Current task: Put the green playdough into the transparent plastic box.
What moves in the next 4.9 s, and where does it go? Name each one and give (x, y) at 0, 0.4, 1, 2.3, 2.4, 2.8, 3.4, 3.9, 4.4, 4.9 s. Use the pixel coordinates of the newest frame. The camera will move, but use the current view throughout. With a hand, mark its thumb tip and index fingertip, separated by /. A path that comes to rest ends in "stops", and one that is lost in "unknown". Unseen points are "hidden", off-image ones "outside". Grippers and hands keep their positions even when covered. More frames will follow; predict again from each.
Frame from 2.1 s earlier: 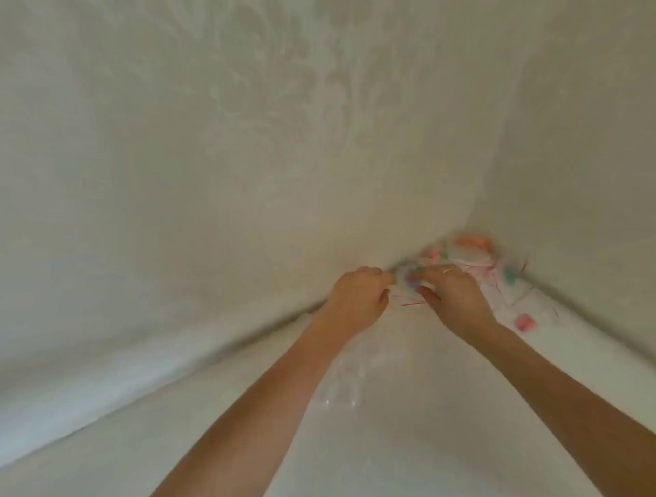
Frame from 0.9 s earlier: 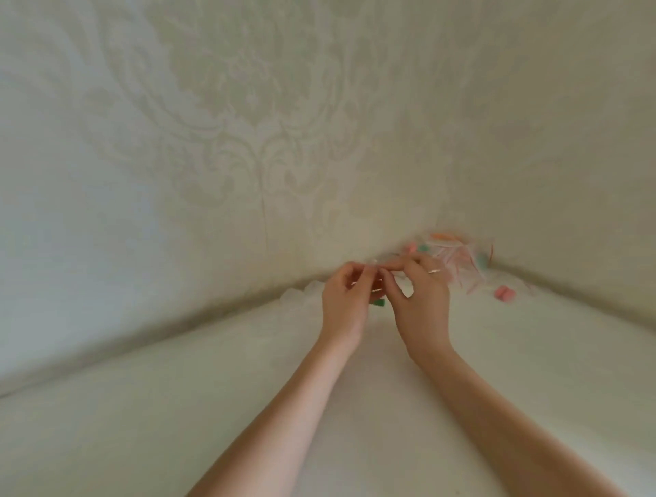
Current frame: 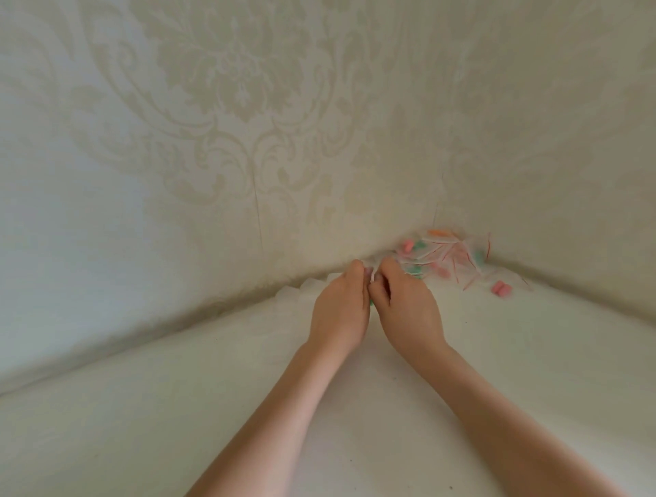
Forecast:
green playdough: hidden hidden hidden (367, 273) (365, 274) (364, 277) (356, 283) (373, 291) (372, 309) hidden
clear zip bag with red stripe: (371, 277) (382, 287) (392, 271) (378, 275) (376, 276) (367, 275) (338, 271) (219, 312) (81, 362) (62, 382)
left hand: (368, 267)/(361, 284) (375, 275)/(368, 279) (393, 268)/(382, 285) (353, 260)/(343, 252) (347, 259)/(336, 250) (341, 261)/(332, 256) (304, 263)/(313, 258) (167, 307)/(191, 297) (47, 393)/(61, 379) (257, 361)/(256, 322)
right hand: (371, 274)/(382, 289) (395, 262)/(398, 265) (388, 278)/(380, 294) (365, 273)/(359, 257) (364, 274)/(359, 262) (364, 279)/(363, 272) (358, 284)/(363, 289) (373, 295)/(355, 289) (353, 307)/(352, 317) (357, 300)/(329, 302)

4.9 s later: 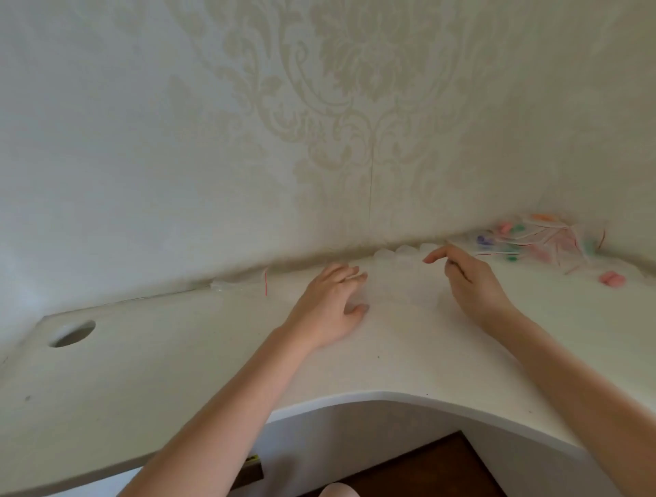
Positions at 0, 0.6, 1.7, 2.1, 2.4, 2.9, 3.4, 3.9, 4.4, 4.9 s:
small transparent plastic box: hidden (365, 265) (374, 272) (368, 264) (360, 263) (363, 260) (367, 262) (372, 267) (376, 276) (377, 276)
left hand: (363, 298)/(362, 270) (359, 272)/(354, 250) (382, 283)/(373, 253) (379, 269)/(375, 247) (372, 268)/(359, 249) (365, 257)/(368, 259) (368, 265)/(372, 263) (369, 267)/(374, 262) (372, 274)/(384, 274) (374, 279)/(386, 281)
right hand: (453, 263)/(427, 261) (357, 270)/(366, 242) (381, 262)/(374, 273) (377, 259)/(380, 258) (373, 267)/(363, 251) (372, 261)/(369, 259) (382, 259)/(377, 256) (372, 267)/(373, 256) (406, 251)/(391, 254) (370, 269)/(389, 268)

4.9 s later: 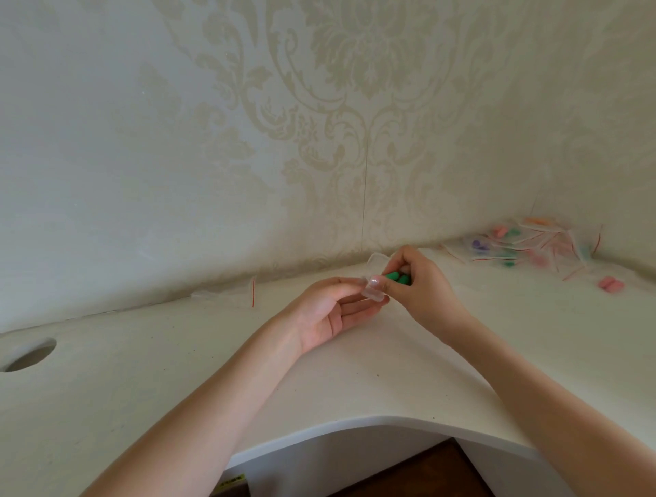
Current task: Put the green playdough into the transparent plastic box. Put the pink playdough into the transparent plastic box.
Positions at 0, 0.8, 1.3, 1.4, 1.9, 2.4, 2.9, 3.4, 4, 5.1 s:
green playdough: (398, 278) (403, 281) (380, 272) (378, 271) (371, 287) (365, 283) (347, 282) (306, 287) hidden (301, 279)
pink playdough: (611, 285) (611, 285) (611, 285) (611, 285) (611, 285) (611, 285) (611, 285) (611, 285) (611, 285) (429, 247)
clear zip bag with red stripe: (619, 280) (619, 280) (619, 280) (619, 280) (619, 280) (619, 280) (619, 280) (619, 280) (619, 280) (415, 223)
small transparent plastic box: (375, 285) (379, 284) (363, 287) (363, 288) (371, 287) (366, 283) (345, 281) (306, 287) hidden (301, 279)
left hand: (372, 288)/(384, 290) (383, 288)/(378, 283) (366, 291)/(362, 283) (366, 291)/(362, 283) (368, 283)/(371, 278) (355, 273)/(368, 278) (345, 277)/(338, 270) (293, 268)/(289, 265) (303, 280)/(301, 271) (411, 252)/(420, 254)
right hand: (367, 277)/(388, 276) (371, 272)/(383, 284) (377, 274)/(376, 264) (373, 274)/(384, 265) (374, 278)/(383, 264) (391, 251)/(377, 249) (382, 258)/(371, 263) (394, 277)/(385, 271) (418, 260)/(414, 258) (432, 240)/(432, 237)

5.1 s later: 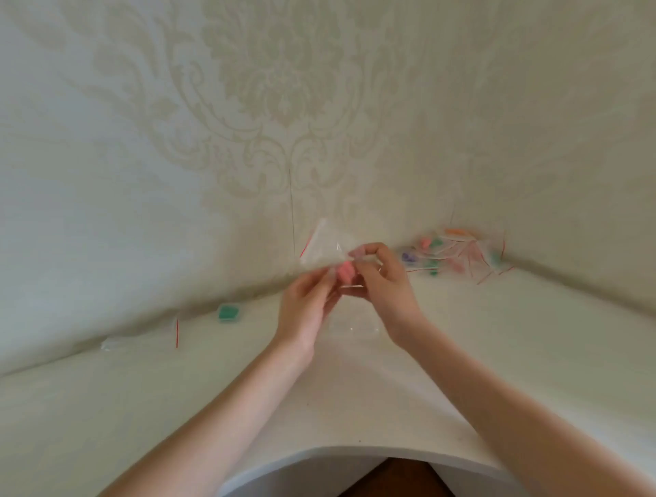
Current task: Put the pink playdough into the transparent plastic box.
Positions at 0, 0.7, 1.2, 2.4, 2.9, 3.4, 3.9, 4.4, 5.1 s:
pink playdough: (345, 272) hidden hidden hidden hidden hidden (321, 271) (333, 284) (335, 292)
clear zip bag with red stripe: (330, 249) (334, 268) (333, 274) (330, 283) (338, 282) (338, 282) (338, 279) (346, 283) (347, 290)
left hand: (336, 274)/(345, 276) (320, 283)/(334, 283) (309, 268)/(305, 268) (326, 276)/(337, 298) (342, 289)/(336, 311) (337, 282)/(333, 306) (305, 268)/(311, 272) (320, 278)/(320, 283) (330, 282)/(322, 288)
right hand: (355, 261)/(353, 259) (353, 264)/(349, 247) (355, 263)/(353, 264) (334, 288)/(350, 296) (349, 292)/(348, 285) (356, 291)/(338, 286) (331, 286)/(340, 276) (350, 277)/(341, 282) (333, 289)/(331, 290)

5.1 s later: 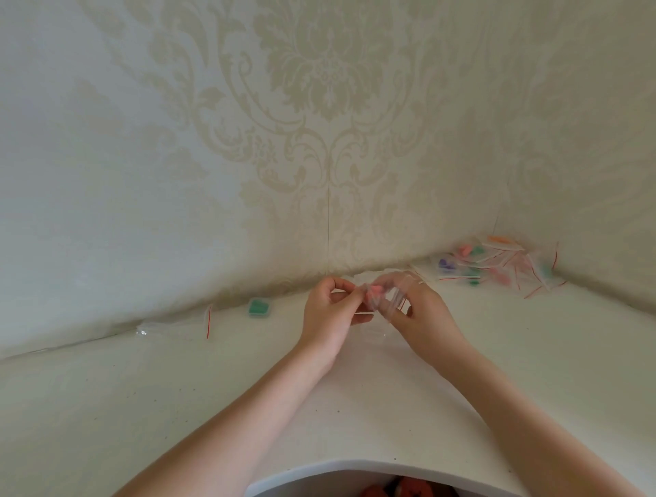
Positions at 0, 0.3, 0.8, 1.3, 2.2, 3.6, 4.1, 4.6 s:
pink playdough: (374, 294) (378, 288) (382, 283) (380, 303) hidden hidden hidden hidden
clear zip bag with red stripe: (384, 293) (377, 285) (299, 265) (186, 314) (190, 318) stops
left hand: (366, 284)/(357, 290) (350, 278)/(351, 287) (271, 269)/(261, 264) (138, 317)/(147, 307) (386, 337)/(388, 300) (382, 305)/(375, 278) (387, 313)/(377, 275) (384, 315)/(377, 286)
right hand: (369, 291)/(367, 292) (377, 285)/(372, 291) (383, 280)/(381, 285) (376, 304)/(383, 305) (422, 292)/(404, 296) (379, 283)/(375, 299) (370, 292)/(375, 295) (378, 292)/(379, 313)

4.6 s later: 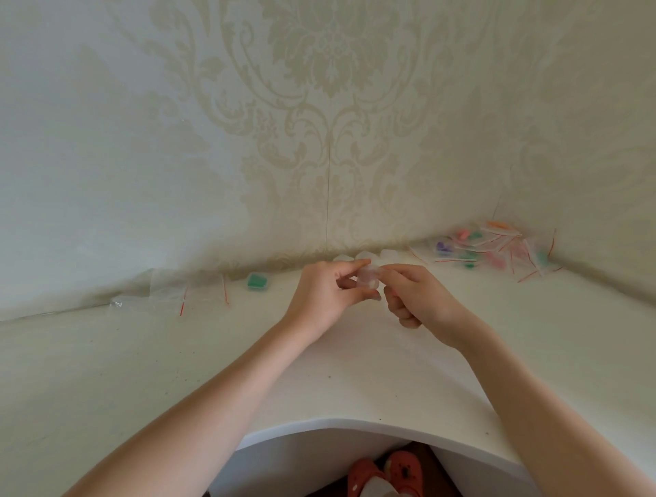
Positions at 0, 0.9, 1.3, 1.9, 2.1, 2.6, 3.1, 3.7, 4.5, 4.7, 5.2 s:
pink playdough: hidden hidden hidden hidden (407, 264) (419, 269) (419, 270) (359, 268) (361, 272) stops
small transparent plastic box: (368, 277) (364, 263) (362, 264) (393, 298) (381, 279) (378, 275) (385, 280) (363, 276) (366, 281) (364, 281) (364, 275)
left hand: (378, 290)/(373, 262) (370, 266)/(366, 265) (368, 264)/(356, 269) (395, 305)/(394, 293) (382, 282)/(371, 269) (376, 268)/(389, 270) (382, 271)/(387, 271) (364, 267)/(368, 271) (365, 281)/(376, 274) (366, 280)/(377, 278) (353, 254)/(371, 274)
right hand: (373, 267)/(373, 288) (371, 258)/(369, 258) (373, 261)/(369, 265) (393, 257)/(377, 266) (408, 257)/(382, 250) (375, 264)/(376, 266) (376, 262)/(384, 249) (385, 252)/(396, 246) (372, 278)/(360, 271) (367, 277)/(359, 260) (395, 249)/(378, 236)

